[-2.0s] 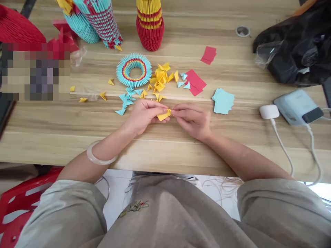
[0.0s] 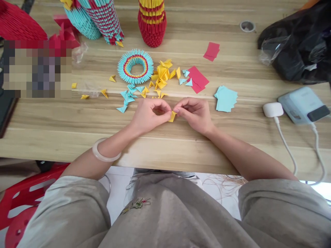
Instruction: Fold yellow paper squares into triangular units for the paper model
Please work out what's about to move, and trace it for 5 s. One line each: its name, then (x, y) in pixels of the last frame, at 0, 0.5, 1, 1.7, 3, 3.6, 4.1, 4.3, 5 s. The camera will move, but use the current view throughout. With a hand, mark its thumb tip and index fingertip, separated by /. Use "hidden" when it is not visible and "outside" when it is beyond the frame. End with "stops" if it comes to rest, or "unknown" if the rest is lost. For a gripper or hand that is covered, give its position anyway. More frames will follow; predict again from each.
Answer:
yellow folded paper: (172, 116) (170, 109) (172, 106) (174, 104) (175, 105) (174, 108) (174, 110) (174, 111) (174, 113)
left hand: (173, 114)/(170, 115) (168, 104)/(172, 102) (173, 106)/(173, 102) (175, 111)/(178, 107) (171, 107)/(174, 107) (173, 108)/(174, 107) (173, 110)/(174, 110) (174, 110)/(175, 111) (173, 113)/(177, 113)
right hand: (173, 109)/(174, 112) (173, 116)/(166, 114) (176, 111)/(174, 109) (178, 105)/(180, 107) (174, 107)/(176, 113) (178, 104)/(178, 105) (176, 106)/(178, 106) (177, 108)/(179, 107) (175, 109)/(176, 110)

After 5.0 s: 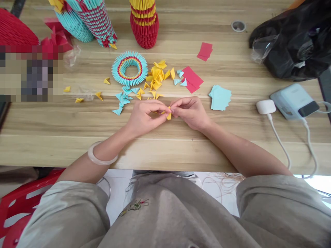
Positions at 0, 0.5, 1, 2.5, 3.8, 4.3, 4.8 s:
yellow folded paper: (169, 114) (165, 106) (166, 106) (167, 105) (165, 108) (168, 112) (170, 114)
left hand: (168, 114)/(172, 114) (167, 107)/(169, 103) (168, 111)/(171, 107) (169, 110)/(167, 104) (163, 111)/(170, 109) (168, 113)/(171, 107) (173, 118)/(174, 107)
right hand: (170, 110)/(171, 111) (168, 114)/(167, 111) (169, 113)/(172, 114) (168, 117)/(165, 117) (170, 109)/(168, 108) (168, 112)/(171, 108) (168, 110)/(172, 110)

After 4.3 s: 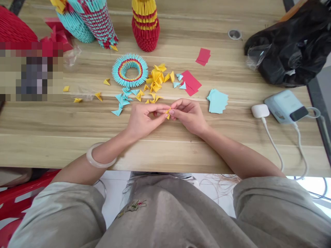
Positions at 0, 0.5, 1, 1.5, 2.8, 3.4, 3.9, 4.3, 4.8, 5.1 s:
yellow folded paper: (168, 114) (169, 116) (170, 112) (170, 113) (170, 109) (171, 110) (143, 88) hidden hidden hidden
yellow folded paper: hidden hidden hidden hidden hidden hidden hidden (156, 84) (167, 109) (167, 109)
left hand: (167, 115)/(171, 108) (172, 119)/(174, 109) (169, 113)/(168, 112) (170, 118)/(165, 120) (169, 111)/(170, 108) (170, 113)/(171, 114) (140, 91)/(143, 92) (142, 98)/(145, 99) (139, 99)/(144, 101) (160, 102)/(157, 102)
right hand: (168, 114)/(170, 110) (169, 111)/(172, 112) (171, 110)/(172, 109) (170, 113)/(170, 108) (171, 112)/(170, 109) (171, 113)/(172, 112) (170, 107)/(170, 104) (159, 88)/(155, 86) (171, 107)/(169, 108) (172, 114)/(167, 110)

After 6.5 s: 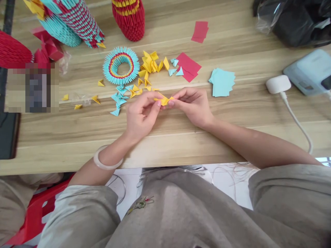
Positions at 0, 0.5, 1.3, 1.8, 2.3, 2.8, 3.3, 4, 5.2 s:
yellow folded paper: (164, 101) (165, 101) (168, 105) (163, 110) (163, 111) (163, 111) (162, 99) (162, 102) (164, 103)
left hand: (164, 102)/(164, 97) (168, 106)/(167, 102) (170, 108)/(156, 97) (166, 105)/(156, 100) (169, 105)/(156, 102) (167, 104)/(155, 103) (169, 104)/(157, 103) (164, 102)/(162, 102) (167, 106)/(166, 105)
right hand: (168, 103)/(173, 103) (167, 105)/(172, 103) (167, 106)/(172, 106) (173, 110)/(163, 111) (172, 113)/(164, 114) (168, 107)/(166, 105) (167, 108)/(170, 104) (170, 102)/(167, 107) (168, 108)/(171, 109)

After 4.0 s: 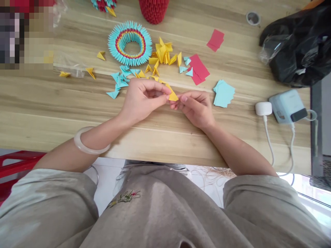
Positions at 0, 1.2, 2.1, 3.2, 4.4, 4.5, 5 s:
yellow folded paper: (172, 95) (172, 97) (170, 101) (173, 106) (173, 103) (171, 101) (174, 105)
left hand: (173, 96)/(172, 96) (174, 101)/(173, 99) (174, 107)/(168, 98) (175, 106)/(175, 107) (172, 105)/(179, 106) (170, 102)/(177, 103) (174, 107)/(179, 102)
right hand: (181, 98)/(174, 102) (175, 103)/(177, 105) (178, 99)/(176, 97) (175, 105)/(177, 103) (174, 101)/(178, 104) (175, 101)/(176, 102) (173, 106)/(177, 103)

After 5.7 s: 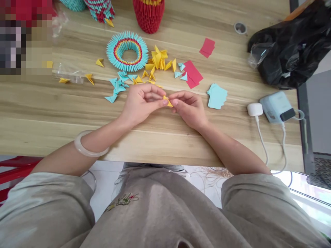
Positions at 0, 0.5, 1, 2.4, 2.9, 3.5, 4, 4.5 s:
yellow folded paper: (168, 102) (168, 102) (172, 102) (169, 102) (138, 79) hidden hidden hidden
yellow folded paper: (174, 65) (174, 65) (174, 65) (174, 65) (173, 68) (160, 77) (167, 98) (163, 101)
left hand: (169, 103)/(166, 97) (169, 104)/(166, 98) (173, 105)/(176, 106) (170, 106)/(170, 102) (135, 80)/(138, 83) (151, 86)/(156, 78) (163, 101)/(167, 93) (162, 105)/(168, 98)
right hand: (172, 102)/(170, 102) (168, 108)/(173, 107) (172, 103)/(174, 104) (172, 103)/(171, 104) (173, 75)/(166, 68) (169, 84)/(167, 83) (168, 103)/(170, 93) (169, 103)/(166, 96)

